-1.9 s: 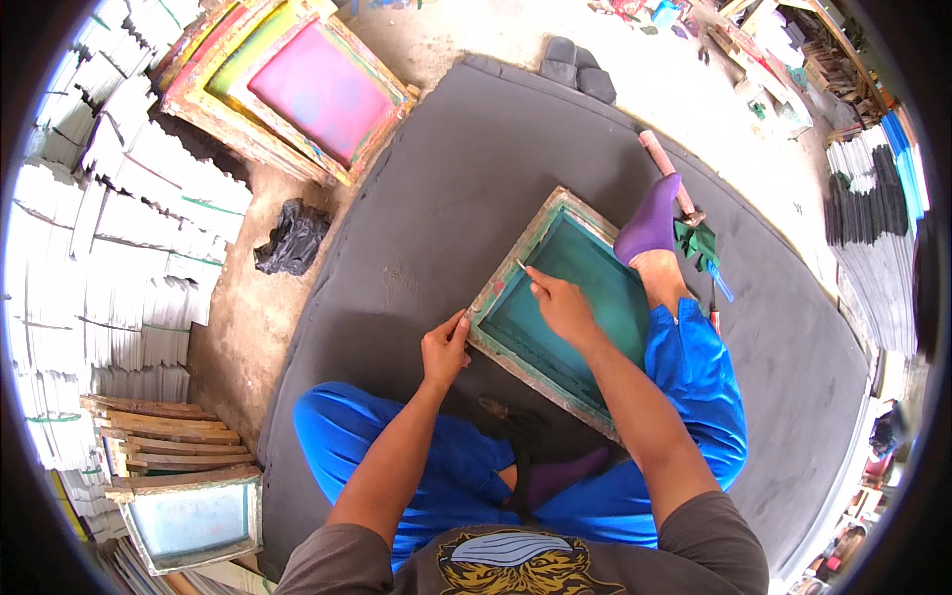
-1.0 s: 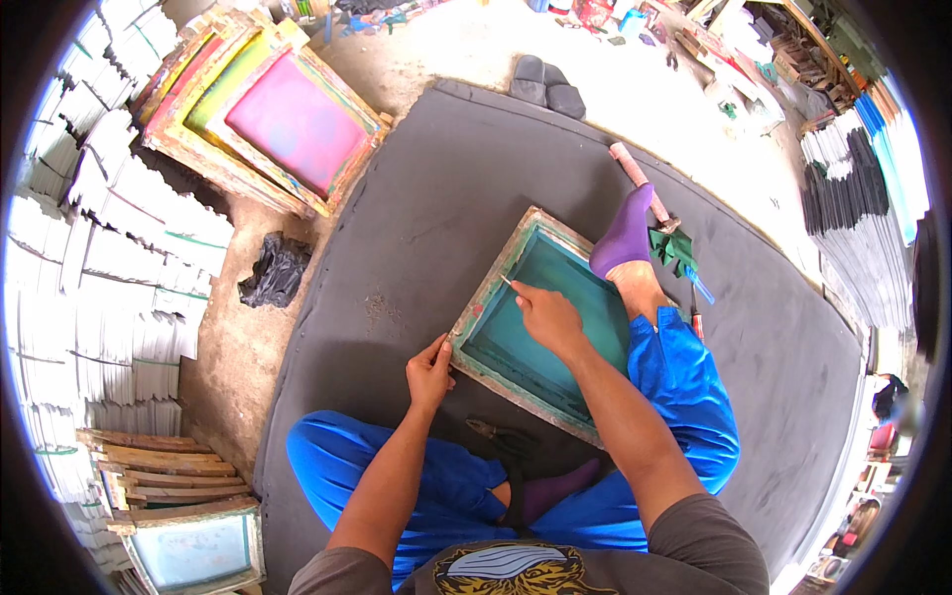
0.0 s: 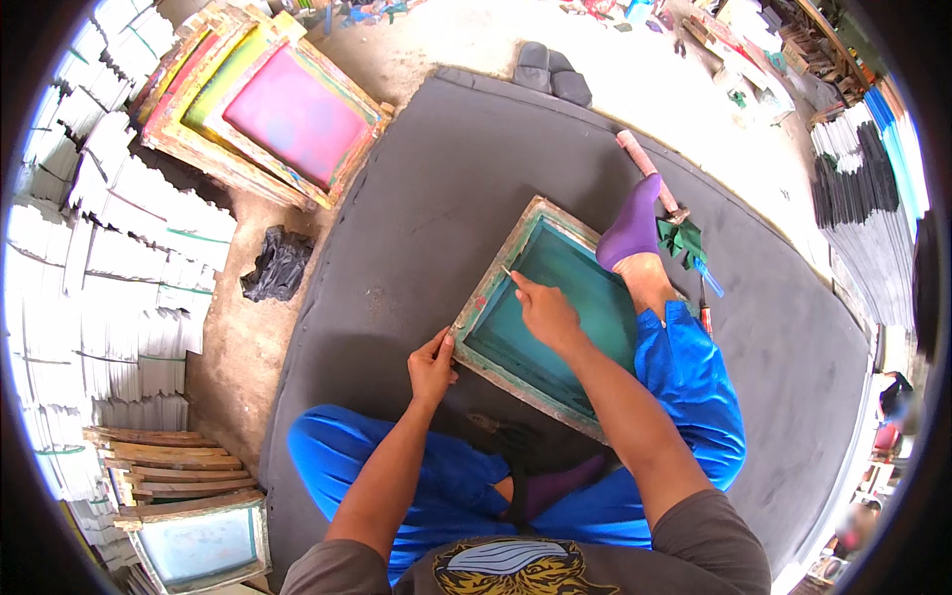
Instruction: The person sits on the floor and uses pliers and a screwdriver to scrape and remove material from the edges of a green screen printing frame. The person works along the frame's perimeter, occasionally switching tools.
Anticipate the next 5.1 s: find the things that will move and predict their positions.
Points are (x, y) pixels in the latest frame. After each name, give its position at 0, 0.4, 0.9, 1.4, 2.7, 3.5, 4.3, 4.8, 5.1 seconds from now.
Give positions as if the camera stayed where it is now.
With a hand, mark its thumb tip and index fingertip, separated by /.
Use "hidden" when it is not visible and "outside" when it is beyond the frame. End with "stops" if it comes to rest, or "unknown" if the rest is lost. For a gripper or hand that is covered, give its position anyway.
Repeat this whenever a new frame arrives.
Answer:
right hand: (514, 289)/(510, 269) (530, 284)/(521, 276) (528, 285)/(522, 271) (525, 287)/(519, 270) (530, 277)/(524, 262) (531, 279)/(524, 262) (525, 284)/(522, 265) (527, 277)/(521, 265) (527, 270)/(517, 261)

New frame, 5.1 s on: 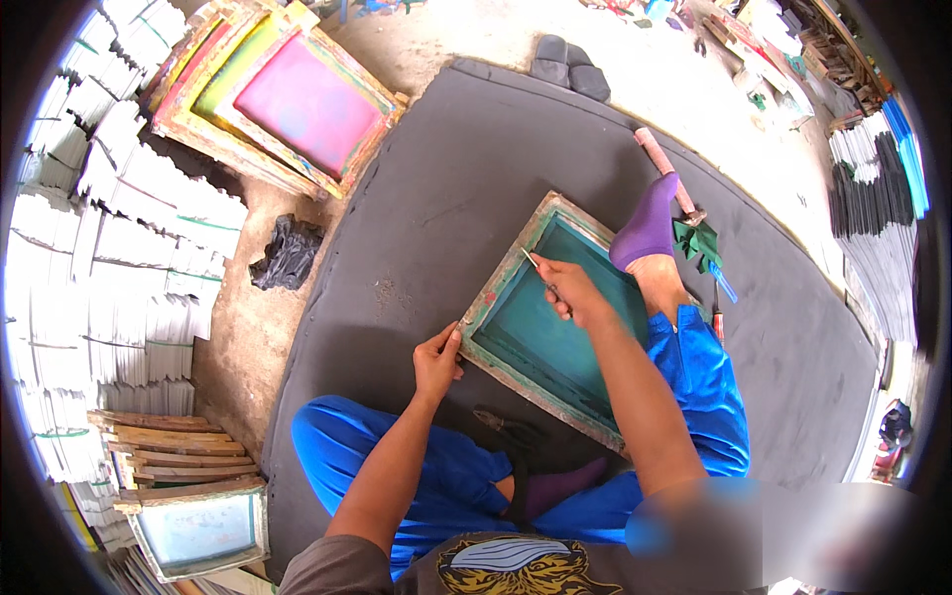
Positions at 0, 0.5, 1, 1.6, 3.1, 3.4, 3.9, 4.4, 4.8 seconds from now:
red-handled screwdriver: (537, 266) (542, 260) stops
right hand: (542, 266)/(532, 256) (548, 270)/(543, 253) stops

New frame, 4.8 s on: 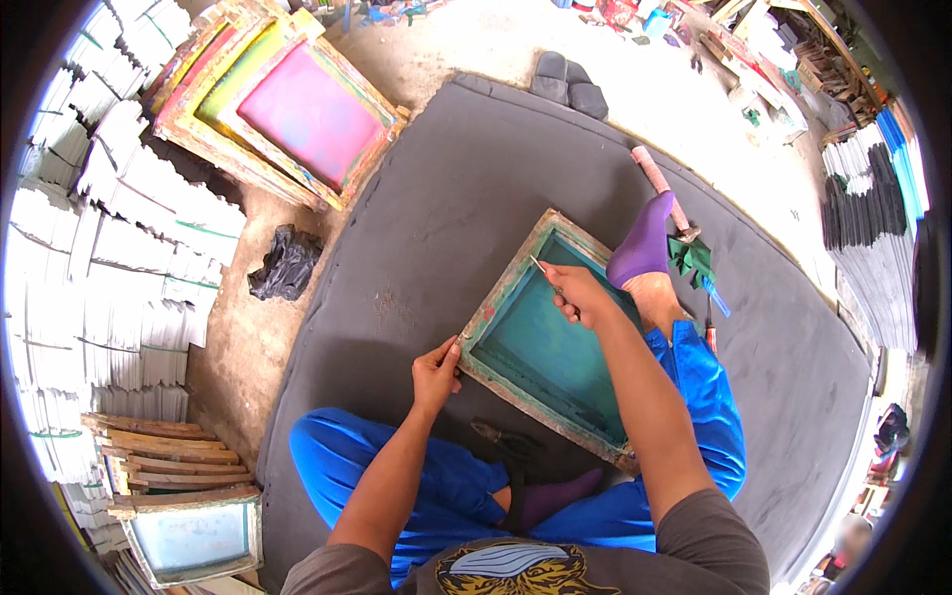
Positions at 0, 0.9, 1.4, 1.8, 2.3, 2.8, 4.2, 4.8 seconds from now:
red-handled screwdriver: (544, 271) (548, 262) (550, 265) (548, 265) (545, 262) (554, 257) (551, 266) (557, 253)
right hand: (551, 270)/(543, 267) (551, 274)/(547, 258) (550, 272)/(546, 253) (549, 275)/(545, 251) (550, 264)/(543, 256) (558, 267)/(553, 253) (556, 257)/(544, 255) (556, 263)/(554, 246)

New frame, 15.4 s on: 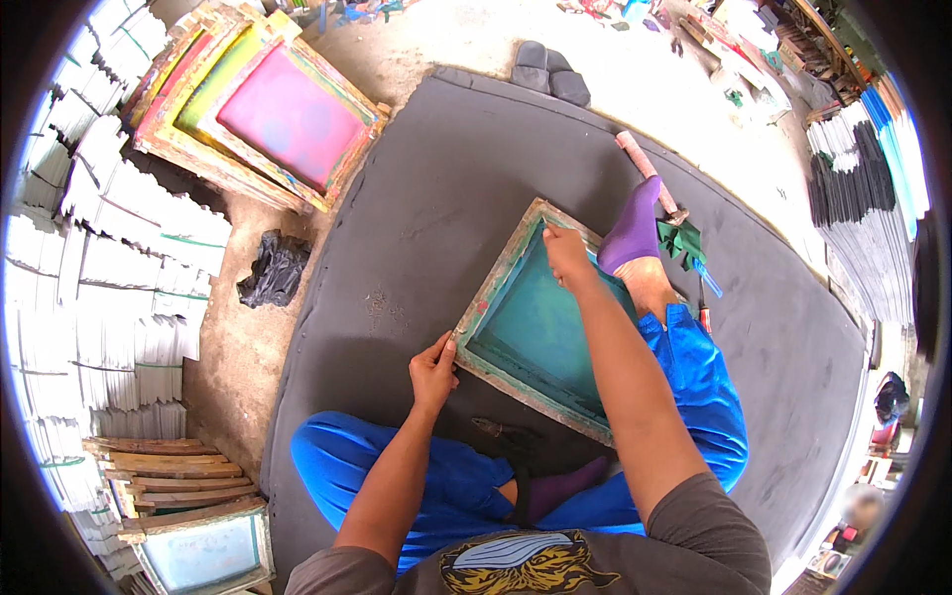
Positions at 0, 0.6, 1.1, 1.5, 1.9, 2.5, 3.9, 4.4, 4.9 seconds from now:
green screen printing frame: (562, 317) (564, 316) (565, 316) (565, 315) (562, 316) (565, 315) (585, 321) (597, 325) (603, 330)
red-handled screwdriver: (550, 232) (557, 233) (557, 231) (553, 231) (552, 232) (560, 242) (607, 306) stops
dark pliers: (498, 430) (498, 430) (498, 430) (498, 430) (498, 430) (498, 430) (496, 414) (499, 411) (518, 413)
right hand: (549, 231)/(546, 228) (553, 234)/(548, 229) (557, 238)/(558, 221) (551, 240)/(554, 225) (552, 243)/(553, 230) (566, 228)/(553, 223) (504, 415)/(513, 390) (498, 425)/(509, 403) (506, 413)/(515, 396)

